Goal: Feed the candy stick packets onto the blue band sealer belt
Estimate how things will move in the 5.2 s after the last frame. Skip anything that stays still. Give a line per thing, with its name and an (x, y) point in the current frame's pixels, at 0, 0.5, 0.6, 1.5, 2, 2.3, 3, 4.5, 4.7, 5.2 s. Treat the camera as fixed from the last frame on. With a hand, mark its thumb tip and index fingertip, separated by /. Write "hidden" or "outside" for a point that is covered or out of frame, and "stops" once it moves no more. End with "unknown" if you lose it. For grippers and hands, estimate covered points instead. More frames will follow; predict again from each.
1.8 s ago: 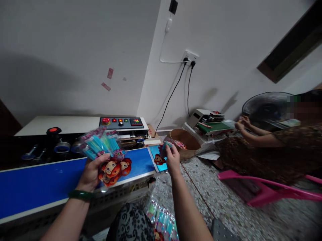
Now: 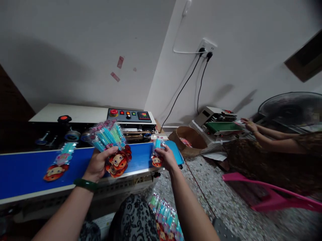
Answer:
bunch of candy stick packets: hidden (112, 148) (114, 148) (115, 149) (115, 150) (115, 150) (121, 150) (115, 149) stops
blue candy stick packet: (157, 153) (167, 153) (168, 153) (171, 152) (164, 154) (157, 152) hidden hidden hidden hidden
green candy stick packet: hidden hidden hidden hidden hidden hidden hidden (151, 150) (138, 152) (138, 152)
blue candy stick packet: hidden hidden hidden hidden hidden hidden hidden (157, 148) (155, 150) (135, 152)
right hand: (156, 148)/(160, 145) (166, 147)/(168, 146) (167, 147)/(169, 146) (175, 140)/(173, 139) (164, 149)/(167, 149) (154, 146)/(158, 148) (139, 142)/(140, 145) (153, 148)/(157, 146) (153, 146)/(156, 146) (146, 140)/(146, 141)

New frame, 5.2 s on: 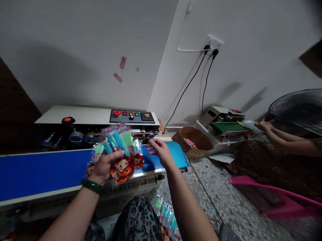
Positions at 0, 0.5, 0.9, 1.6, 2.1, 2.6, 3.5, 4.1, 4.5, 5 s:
bunch of candy stick packets: (118, 152) (123, 152) (118, 151) (126, 154) (128, 153) (122, 150) (127, 156) (124, 153) (124, 153) (128, 156)
green candy stick packet: hidden (142, 148) (162, 154) (124, 158) (80, 162) (80, 162) hidden hidden hidden hidden
green candy stick packet: hidden hidden hidden (137, 146) (148, 148) (161, 153) (107, 152) (107, 152) hidden hidden
green candy stick packet: hidden hidden hidden hidden hidden hidden (141, 145) (161, 149) (150, 151) (111, 149)
left hand: (124, 151)/(122, 150) (130, 152)/(127, 150) (125, 152)/(122, 148) (132, 156)/(132, 150) (134, 153)/(133, 149) (128, 151)/(124, 149) (134, 154)/(132, 150) (130, 152)/(128, 151) (130, 153)/(128, 150) (134, 155)/(132, 151)
right hand: (149, 142)/(149, 142) (143, 146)/(147, 143) (161, 148)/(165, 146) (141, 146)/(144, 146) (147, 146)/(149, 143) (161, 148)/(163, 148) (146, 144)/(149, 145) (162, 145)/(163, 145) (153, 144)/(154, 145) (151, 144)/(150, 142)

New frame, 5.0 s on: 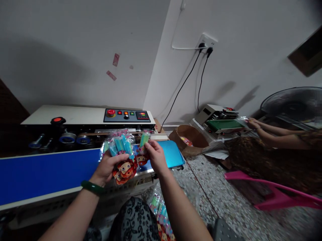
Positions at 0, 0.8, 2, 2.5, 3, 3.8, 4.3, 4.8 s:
bunch of candy stick packets: (122, 157) (121, 154) (122, 157) (126, 157) (128, 153) (130, 156) (124, 155) (128, 156)
blue candy stick packet: hidden hidden (157, 149) (124, 155) (75, 163) hidden hidden hidden
blue candy stick packet: hidden hidden hidden hidden hidden (145, 149) (152, 150) (119, 155)
left hand: (129, 155)/(126, 151) (127, 149)/(126, 145) (128, 150)/(126, 145) (130, 149)/(128, 144) (132, 153)/(131, 145) (133, 149)/(131, 144) (127, 147)/(124, 142) (132, 150)/(130, 144)
right hand: (147, 143)/(145, 142) (131, 152)/(136, 145) (155, 147)/(156, 147) (130, 158)/(135, 146) (136, 152)/(140, 150) (147, 149)/(150, 149) (153, 144)/(155, 143) (138, 147)/(137, 146)

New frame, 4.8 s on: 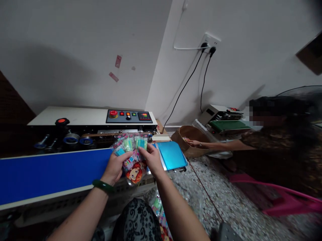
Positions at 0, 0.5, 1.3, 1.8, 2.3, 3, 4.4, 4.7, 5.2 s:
bunch of candy stick packets: (130, 157) (122, 155) (124, 155) (129, 160) (127, 158) (130, 163) (131, 163) (131, 162) (127, 159)
blue candy stick packet: (121, 156) (68, 164) hidden hidden hidden hidden hidden hidden hidden
green candy stick packet: (138, 145) (158, 153) (108, 159) (59, 165) hidden hidden hidden hidden hidden
blue candy stick packet: (143, 147) (164, 151) (141, 154) (141, 154) hidden hidden hidden hidden hidden
green candy stick packet: hidden hidden hidden (141, 152) (157, 151) (106, 158) hidden hidden hidden
green candy stick packet: hidden hidden hidden hidden hidden hidden (144, 159) (144, 157) (158, 151)
left hand: (134, 151)/(132, 145) (128, 148)/(125, 144) (129, 149)/(127, 144) (134, 152)/(133, 147) (131, 152)/(129, 147) (138, 155)/(136, 148) (138, 152)/(135, 147) (137, 151)/(134, 146) (130, 149)/(128, 145)
right hand: (139, 148)/(139, 147) (161, 148)/(161, 148) (148, 140)/(150, 142) (142, 150)/(145, 147) (155, 147)/(157, 147) (144, 150)/(144, 152) (146, 155)/(144, 150) (150, 152)/(148, 147) (158, 146)/(158, 145)

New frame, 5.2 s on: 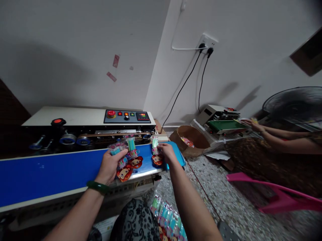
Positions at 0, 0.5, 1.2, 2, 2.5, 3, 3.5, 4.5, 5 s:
bunch of candy stick packets: (125, 159) (126, 163) (127, 163) (128, 165) (126, 164) (130, 167) (134, 170) (115, 157) hidden
green candy stick packet: (156, 151) (124, 156) (48, 168) hidden hidden hidden hidden hidden hidden
blue candy stick packet: hidden hidden hidden hidden (148, 157) (140, 154) (140, 154) hidden hidden
left hand: (128, 149)/(126, 145) (132, 151)/(131, 147) (131, 151)/(128, 146) (133, 151)/(130, 148) (131, 150)/(129, 148) (129, 146)/(130, 150) (135, 152)/(138, 152) (128, 207)/(129, 207) unknown
right hand: (156, 146)/(157, 145) (140, 150)/(140, 147) (148, 143)/(148, 142) (149, 142)/(151, 143) (146, 151)/(147, 150) (148, 143)/(148, 146) (134, 170)/(136, 167) (184, 200)/(184, 204) (159, 205)/(163, 194)

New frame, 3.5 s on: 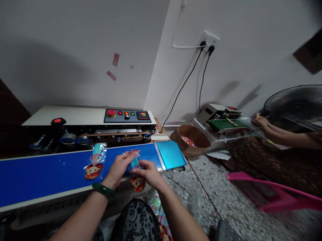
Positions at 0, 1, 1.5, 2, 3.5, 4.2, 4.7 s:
bunch of candy stick packets: (135, 170) (117, 156) hidden hidden hidden hidden hidden
green candy stick packet: hidden hidden hidden hidden (156, 152) (108, 161) (108, 161)
green candy stick packet: hidden hidden hidden hidden (129, 157) (135, 168) (133, 179)
left hand: (136, 151)/(139, 152) (130, 207)/(130, 206) unknown
right hand: (135, 170)/(137, 167) (185, 200)/(185, 204) (160, 205)/(164, 194) (156, 208)/(155, 203) (157, 146)/(158, 146) (132, 172)/(134, 166) (133, 177)/(134, 171)

